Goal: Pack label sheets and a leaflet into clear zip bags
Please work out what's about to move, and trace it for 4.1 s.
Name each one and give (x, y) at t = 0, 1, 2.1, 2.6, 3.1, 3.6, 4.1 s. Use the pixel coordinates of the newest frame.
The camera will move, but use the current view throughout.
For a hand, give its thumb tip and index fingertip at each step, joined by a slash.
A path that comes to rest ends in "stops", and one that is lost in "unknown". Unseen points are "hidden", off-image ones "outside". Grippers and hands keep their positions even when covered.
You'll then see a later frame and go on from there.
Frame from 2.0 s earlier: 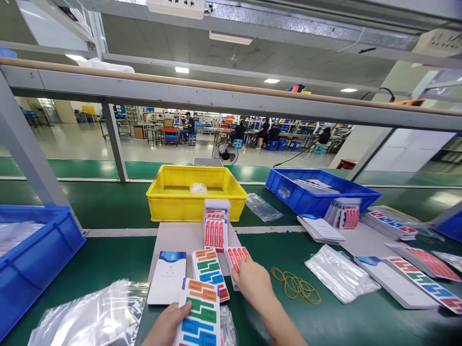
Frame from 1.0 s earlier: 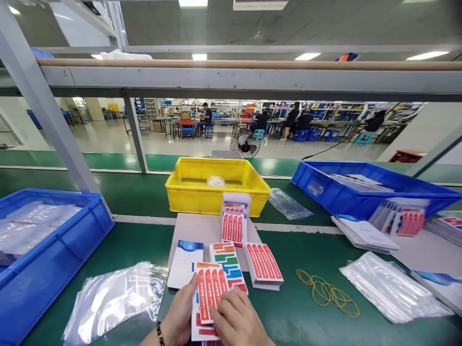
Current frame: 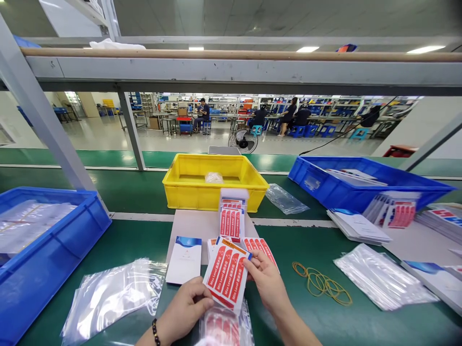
red label sheet: (226, 274) (220, 326) (223, 339) outside stops
clear zip bag: (224, 325) (221, 316) (223, 329) (220, 343) stops
clear zip bag: (112, 296) (112, 296) (112, 296) (118, 305) (197, 329) (203, 339) (212, 334)
left hand: (216, 300)/(216, 311) (215, 290)/(207, 299) (195, 281)/(198, 282) (137, 311)/(133, 321) (181, 342)/outside (207, 290)/(206, 310) (212, 309)/(203, 328)
right hand: (242, 257)/(244, 256) (230, 300)/(219, 283) (228, 296)/(229, 304) (229, 281)/(227, 289) (212, 294)/(201, 288) (212, 315)/(201, 296) (221, 294)/(220, 310)

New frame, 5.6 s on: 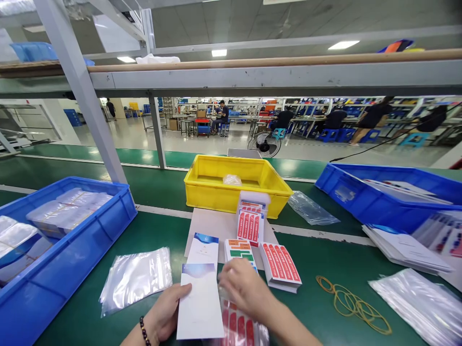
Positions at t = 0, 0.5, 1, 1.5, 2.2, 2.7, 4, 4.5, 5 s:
clear zip bag: (249, 329) (249, 329) (249, 329) (249, 329) (249, 329) (249, 329) (249, 329) (244, 309) (243, 317)
white and blue leaflet: (199, 300) (246, 314) (222, 272) hidden hidden hidden hidden hidden hidden
multicolour label sheet: (240, 253) (247, 261) (243, 301) (240, 300) (237, 303) (236, 305) (240, 272) (253, 243) (253, 246)
red label sheet: (281, 262) (281, 262) (281, 262) (279, 259) (278, 261) (278, 261) (238, 308) (245, 268) (248, 273)
left hand: (194, 283)/(203, 292) (241, 315)/(251, 318) (232, 274)/(242, 289) (235, 287)/(239, 290) (235, 288)/(238, 292) (235, 290)/(239, 291) (240, 295)/(247, 298) (234, 297)/(234, 306) (238, 299)/(233, 306)
right hand: (226, 278)/(224, 280) (254, 238)/(255, 243) (262, 263)/(260, 272) (287, 276)/(278, 270) (281, 281)/(280, 282) (279, 283)/(281, 281) (257, 287)/(249, 274) (261, 260)/(259, 256) (260, 263)/(258, 250)

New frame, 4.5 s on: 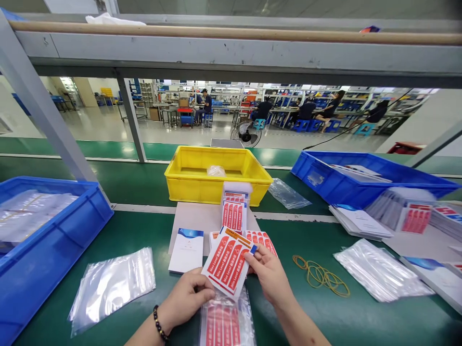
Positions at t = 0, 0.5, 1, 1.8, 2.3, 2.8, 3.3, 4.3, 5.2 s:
clear zip bag: (225, 317) (226, 322) (221, 317) (211, 311) (236, 315) stops
multicolour label sheet: (235, 236) (235, 240) (221, 303) hidden hidden hidden hidden hidden hidden
red label sheet: (227, 263) (231, 269) (220, 325) (203, 318) (208, 332) stops
clear zip bag: (114, 287) (114, 287) (114, 287) (114, 287) (114, 287) (116, 288) (168, 316) (184, 301) (185, 311)
clear zip bag: hidden hidden hidden hidden hidden hidden outside (123, 315) (123, 315)
left hand: (218, 294)/(218, 303) (221, 295)/(217, 302) (218, 287)/(217, 286) (222, 294)/(217, 296) (164, 277)/(167, 287) (127, 284)/(126, 296) (190, 280)/(183, 302) (188, 271)/(189, 282) (187, 273)/(201, 298)
right hand: (243, 252)/(242, 248) (242, 256)/(240, 241) (227, 299)/(225, 302) (219, 294)/(228, 305) unknown

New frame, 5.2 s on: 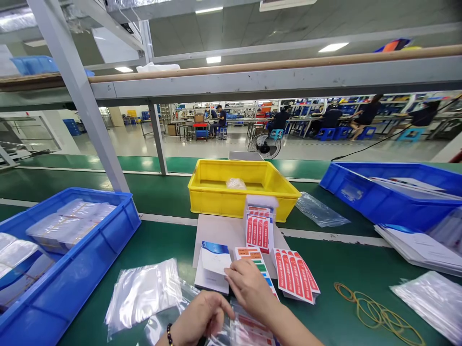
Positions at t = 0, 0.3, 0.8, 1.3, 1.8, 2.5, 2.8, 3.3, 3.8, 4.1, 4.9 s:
clear zip bag: (219, 329) hidden hidden hidden hidden hidden hidden hidden (261, 342) outside (240, 345)
white and blue leaflet: (216, 261) (229, 300) (235, 309) (236, 312) (218, 279) hidden hidden hidden hidden hidden hidden
multicolour label sheet: (254, 262) (254, 262) (258, 275) (265, 271) (244, 318) (240, 317) (237, 314) (236, 276) (260, 256) (255, 265) (249, 322)
red label sheet: (293, 274) (293, 274) (293, 274) (293, 274) (293, 274) (295, 268) (256, 279) (237, 315) (249, 284) (249, 299) outside
left hand: (219, 288)/(233, 318) (222, 292)/(230, 290) (230, 309)/(240, 308) (232, 314)/(237, 310) (233, 291)/(241, 297) (231, 290)/(237, 295) (222, 278)/(238, 290) (237, 306)/(244, 305) (242, 326)/(243, 336) (244, 319)/(240, 325) (240, 309)/(237, 305)
right hand: (229, 276)/(227, 283) (249, 271)/(244, 274) (258, 257)/(253, 250) (264, 244)/(265, 247) (246, 277)/(250, 280) (308, 289)/(294, 286) (274, 305)/(258, 291) (256, 292)/(252, 274) (269, 270)/(269, 268) (263, 276)/(262, 273) (251, 321)/(248, 327)

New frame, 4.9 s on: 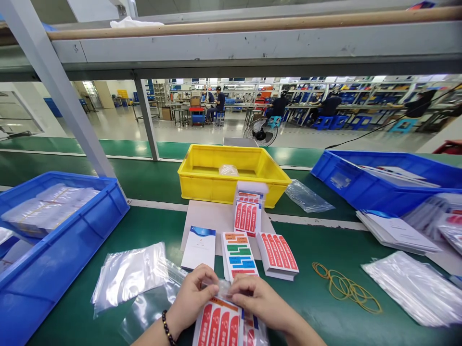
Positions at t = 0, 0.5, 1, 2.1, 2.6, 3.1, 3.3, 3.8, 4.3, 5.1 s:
clear zip bag: (220, 317) (224, 317) (233, 320) (233, 326) (233, 326) (233, 326) (233, 326) (233, 326) (233, 326) hidden
multicolour label sheet: (224, 303) (225, 303) (233, 311) hidden hidden hidden hidden hidden hidden hidden
red label sheet: (219, 328) (224, 328) (233, 335) (233, 330) (233, 330) (233, 330) (233, 330) (233, 330) (233, 330) hidden
clear zip bag: (152, 303) (152, 303) (152, 303) (221, 317) (233, 291) (227, 281) (232, 297) outside (265, 315) (265, 315)
white and blue leaflet: (199, 247) (199, 247) (199, 247) (199, 247) (199, 247) (199, 247) (199, 247) (199, 247) (199, 250) (242, 321)
left hand: (221, 288)/(219, 284) (221, 290)/(215, 296) (213, 295)/(213, 289) (222, 294)/(217, 307) (233, 281)/(219, 294) (221, 266)/(207, 281) (220, 277)/(214, 279) (198, 323)/(192, 339) (182, 285)/(194, 306) (236, 328)/(247, 329)
right hand: (231, 298)/(228, 303) (229, 290)/(236, 296) (237, 297)/(239, 307) (229, 292)/(217, 277) (227, 287)/(225, 296) (222, 285)/(221, 279) (228, 288)/(219, 285) (219, 300)/(221, 309) (207, 276)/(206, 280) (244, 245)/(240, 237)

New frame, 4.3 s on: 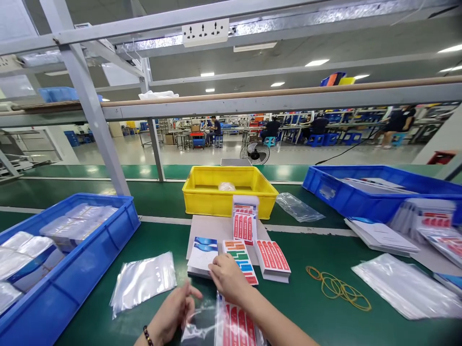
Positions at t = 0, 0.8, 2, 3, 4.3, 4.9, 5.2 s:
white and blue leaflet: (203, 256) (239, 303) (217, 264) (216, 261) hidden hidden hidden
multicolour label sheet: (240, 259) (240, 262) (230, 287) (228, 286) (222, 290) (230, 260) (228, 263)
red label sheet: (272, 255) (272, 255) (271, 253) (272, 252) (243, 271) (229, 285) (232, 291)
left hand: (190, 279)/(201, 301) (232, 301)/(243, 308) (227, 267)/(233, 275) (230, 266)/(230, 274) (217, 259)/(229, 270) (231, 274)/(233, 276) (233, 280)/(236, 284)
right hand: (210, 276)/(210, 280) (243, 251)/(239, 244) (277, 268)/(270, 259) (270, 255)/(274, 260) (252, 257)/(253, 250) (242, 271)/(236, 260) (243, 267)/(243, 271)

